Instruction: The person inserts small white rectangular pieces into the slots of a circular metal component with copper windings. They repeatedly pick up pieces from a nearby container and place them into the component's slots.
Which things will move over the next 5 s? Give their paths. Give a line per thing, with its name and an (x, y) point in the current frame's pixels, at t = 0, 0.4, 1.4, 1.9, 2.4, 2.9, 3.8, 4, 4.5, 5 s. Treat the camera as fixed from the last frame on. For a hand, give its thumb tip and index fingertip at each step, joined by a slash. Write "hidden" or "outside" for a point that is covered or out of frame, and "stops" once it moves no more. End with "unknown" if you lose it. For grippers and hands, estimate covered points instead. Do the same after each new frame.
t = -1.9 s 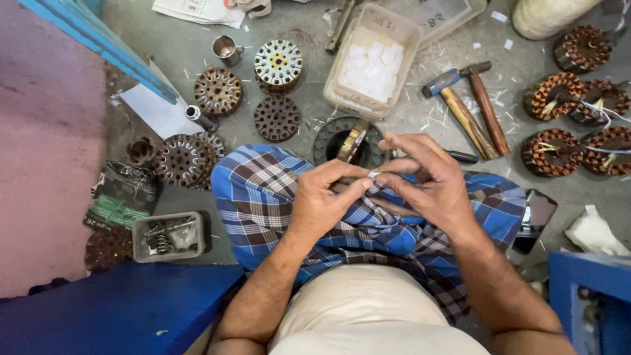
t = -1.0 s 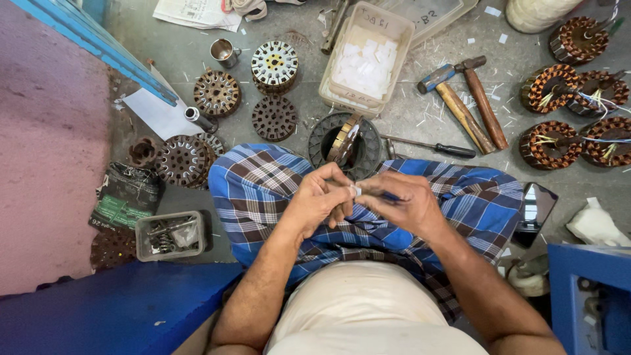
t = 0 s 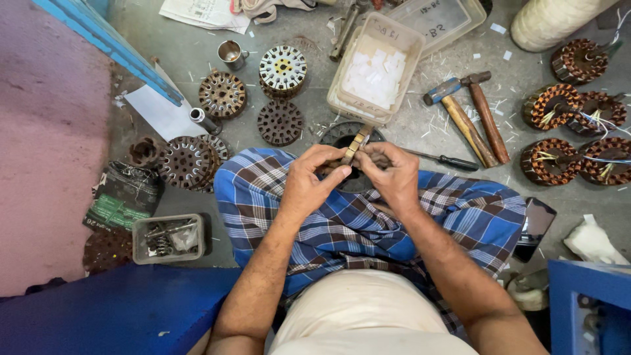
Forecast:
right hand: (361, 154)/(363, 149) (363, 161)/(364, 154) (358, 159)/(360, 153) (360, 164)/(360, 154) (358, 161)/(359, 148) (358, 165)/(358, 150) (382, 93)/(383, 81) (374, 95)/(372, 80) (379, 82)/(372, 74) (399, 83)/(404, 55)

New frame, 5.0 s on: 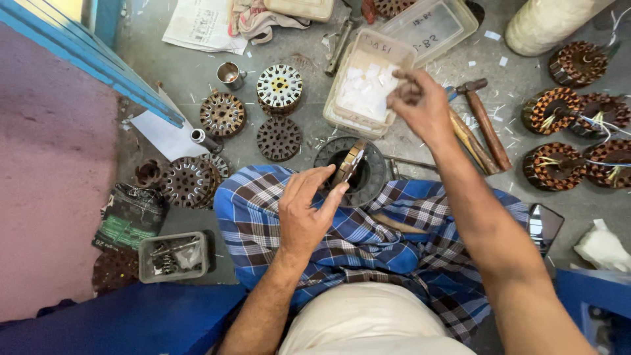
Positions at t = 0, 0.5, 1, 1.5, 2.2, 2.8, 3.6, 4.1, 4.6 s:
small white insulation piece: hidden (374, 212) (364, 218) (353, 174) stops
left hand: (343, 187)/(332, 168) (368, 216)/(367, 207) (360, 214)/(357, 213) (347, 183)/(338, 168) (342, 178)/(337, 168) stops
right hand: (391, 101)/(395, 74) (382, 213)/(380, 192) (367, 226)/(365, 212) (360, 181)/(362, 170) (354, 174)/(355, 166) (351, 179)/(353, 169) (359, 182)/(360, 170) (357, 178)/(357, 168) (358, 174)/(359, 167)

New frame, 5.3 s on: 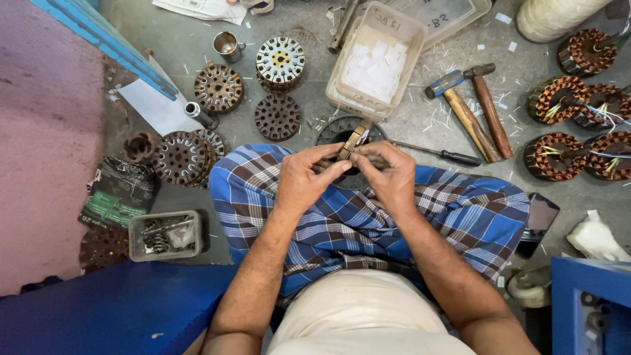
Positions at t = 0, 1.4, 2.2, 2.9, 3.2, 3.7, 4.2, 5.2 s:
slotted metal stator core: (353, 142) (352, 138) (354, 142) (359, 147) (350, 149) (347, 151) stops
small white insulation piece: hidden hidden hidden (384, 143) (373, 148) (370, 153) (367, 152) (358, 208)
left hand: (347, 165)/(341, 143) (344, 159)/(338, 142) (353, 167)/(340, 151) (348, 171)/(342, 160) (349, 170)/(340, 165) (345, 172)/(333, 170) (355, 174)/(337, 167) (356, 206)/(351, 203)
right hand: (356, 156)/(358, 151) (385, 82)/(384, 69) (382, 71)/(381, 60) (389, 144)/(397, 120) (379, 150)/(381, 142) (375, 154)/(377, 148) (373, 153)/(375, 147) (369, 221)/(364, 199)

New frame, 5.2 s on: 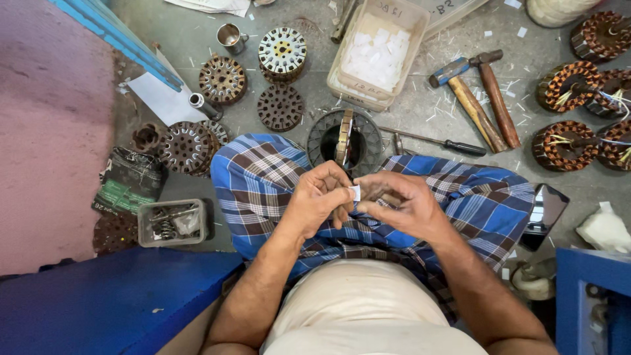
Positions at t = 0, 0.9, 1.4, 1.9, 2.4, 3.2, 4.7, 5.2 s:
small white insulation piece: (355, 193) (347, 147) (347, 145) (349, 150) hidden hidden hidden hidden
left hand: (353, 191)/(348, 188) (339, 165)/(335, 144) (338, 164)/(332, 142) (341, 167)/(338, 145) (343, 167)/(338, 147) (344, 170)/(338, 143) (344, 175)/(330, 141) (326, 162)/(317, 150)
right hand: (365, 206)/(360, 184) (352, 153)/(352, 144) (356, 153)/(356, 133) (354, 151)/(353, 145) (353, 156)/(353, 146) (360, 161)/(356, 146) (388, 62)/(387, 53) (397, 71)/(399, 57)

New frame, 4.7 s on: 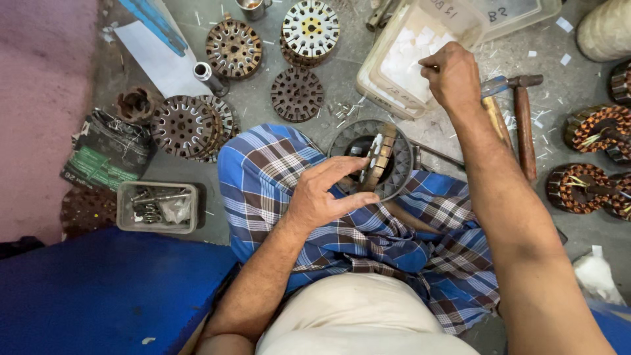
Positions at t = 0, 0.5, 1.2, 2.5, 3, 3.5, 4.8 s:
small white insulation piece: hidden hidden (388, 234) (375, 173) (376, 171) (378, 171) hidden
left hand: (374, 202)/(364, 162) (358, 188)/(351, 173) (387, 238)/(387, 234) (378, 193)/(371, 176) (378, 193)/(369, 174) (375, 194)/(368, 171) (376, 194)/(365, 168)
right hand: (422, 71)/(422, 60) (440, 88)/(444, 73) (389, 232)/(391, 226) (382, 180)/(384, 169) (382, 180)/(383, 162) (384, 178)/(384, 172) (387, 196)/(384, 179)

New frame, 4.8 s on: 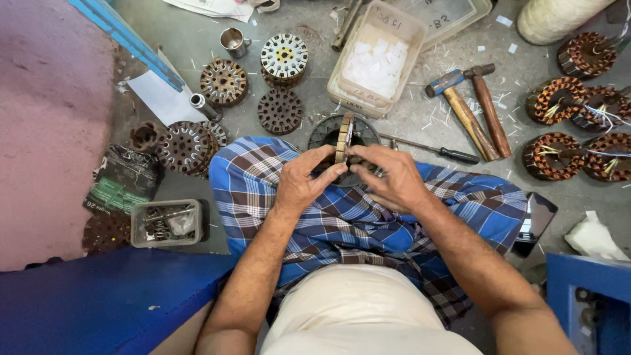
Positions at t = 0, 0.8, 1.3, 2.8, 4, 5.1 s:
small white insulation piece: hidden hidden hidden (374, 152) (350, 188) (347, 148)
left hand: (345, 168)/(333, 147) (347, 165)/(337, 143) (342, 170)/(331, 148) (345, 166)/(336, 150) (345, 186)/(343, 184) (341, 161)/(336, 139)
right hand: (356, 170)/(351, 154) (374, 94)/(373, 82) (382, 74)/(383, 62) (380, 156)/(380, 143) (356, 200)/(355, 180) (351, 151)/(353, 141)

